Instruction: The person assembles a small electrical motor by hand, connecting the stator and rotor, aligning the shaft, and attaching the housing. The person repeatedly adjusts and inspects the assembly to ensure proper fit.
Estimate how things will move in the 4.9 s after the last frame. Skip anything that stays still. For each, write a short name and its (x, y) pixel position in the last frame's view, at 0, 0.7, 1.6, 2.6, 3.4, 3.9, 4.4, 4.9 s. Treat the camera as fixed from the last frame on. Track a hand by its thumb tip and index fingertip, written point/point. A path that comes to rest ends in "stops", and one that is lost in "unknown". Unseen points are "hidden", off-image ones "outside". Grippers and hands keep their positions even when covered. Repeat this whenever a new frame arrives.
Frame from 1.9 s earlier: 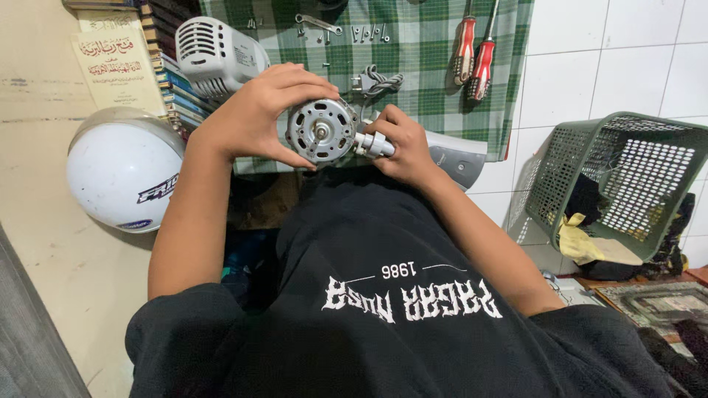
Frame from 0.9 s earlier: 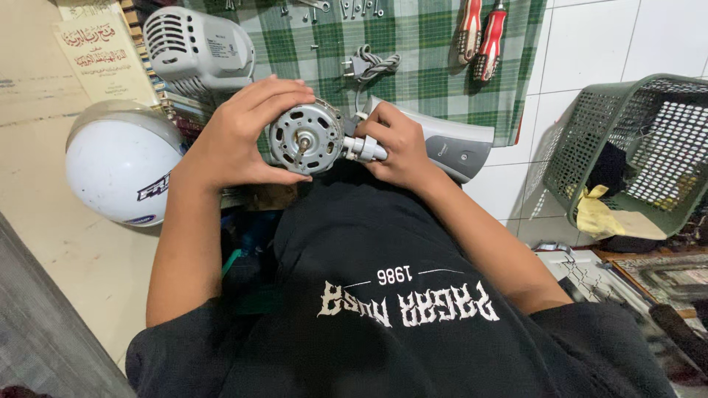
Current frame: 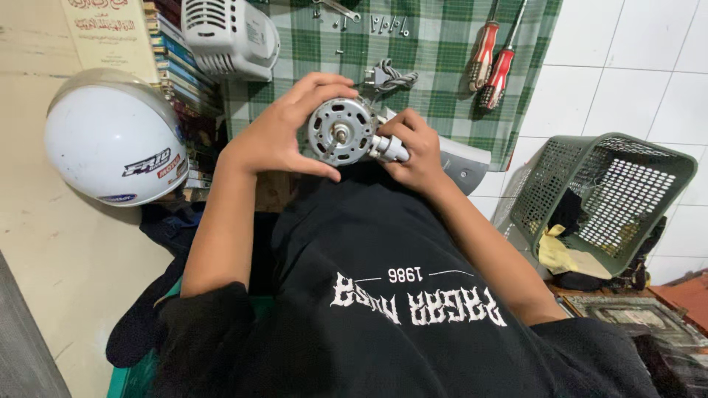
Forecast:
silver fan motor on grey stand: (341, 132) (339, 135) (342, 136) (349, 136) (357, 131) stops
left hand: (337, 183)/(354, 96) (351, 162)/(349, 96) (357, 174)/(350, 99) (305, 96)/(343, 90) (315, 108)/(348, 91) (313, 103)/(347, 87) (311, 103)/(349, 87) (318, 107)/(349, 88)
right hand: (378, 154)/(380, 132) (378, 155)/(379, 131) (371, 187)/(379, 106) (341, 177)/(340, 100) (346, 172)/(342, 97) (341, 176)/(345, 101) (326, 172)/(353, 101) (326, 173)/(354, 101)

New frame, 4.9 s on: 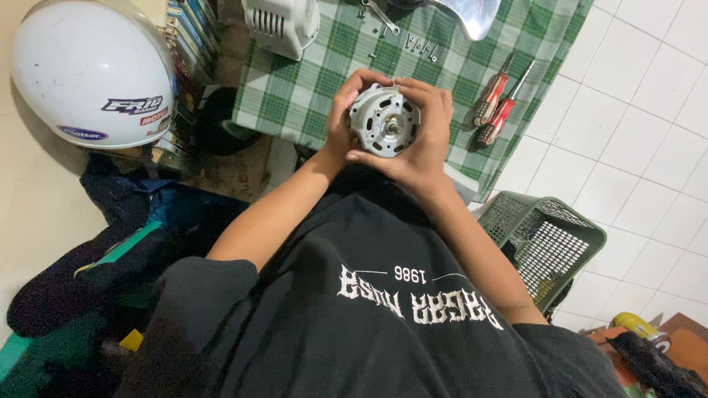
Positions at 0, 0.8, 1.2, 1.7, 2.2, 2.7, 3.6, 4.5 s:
silver fan motor on grey stand: (385, 121) (382, 120) (382, 118) (391, 118) (395, 121) (406, 114) stops
left hand: (352, 91)/(383, 83) (353, 83)/(386, 84) (354, 80)/(387, 81) (358, 76)/(389, 81) (363, 81)/(393, 81) (375, 145)/(380, 101) (389, 162)/(369, 87) (399, 156)/(366, 96)
right hand: (348, 153)/(402, 90) (346, 144)/(403, 90) (355, 159)/(393, 83) (375, 160)/(388, 86) (371, 156)/(403, 88) (396, 155)/(409, 79) (391, 151)/(409, 74) (392, 150)/(395, 75)

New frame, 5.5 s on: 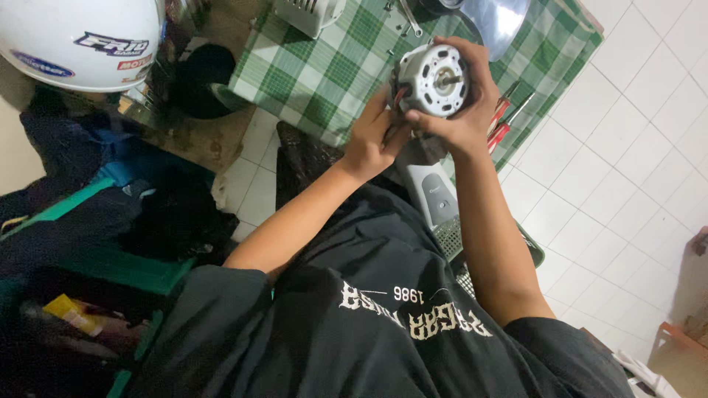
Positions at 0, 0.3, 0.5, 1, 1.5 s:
left hand: (411, 126)/(405, 106) (411, 129)/(402, 126) (418, 125)/(419, 126) (407, 116)/(409, 111) (413, 115)/(415, 117)
right hand: (409, 114)/(445, 42) (412, 113)/(449, 45) (411, 111)/(453, 45) (410, 125)/(447, 52) (419, 116)/(462, 48)

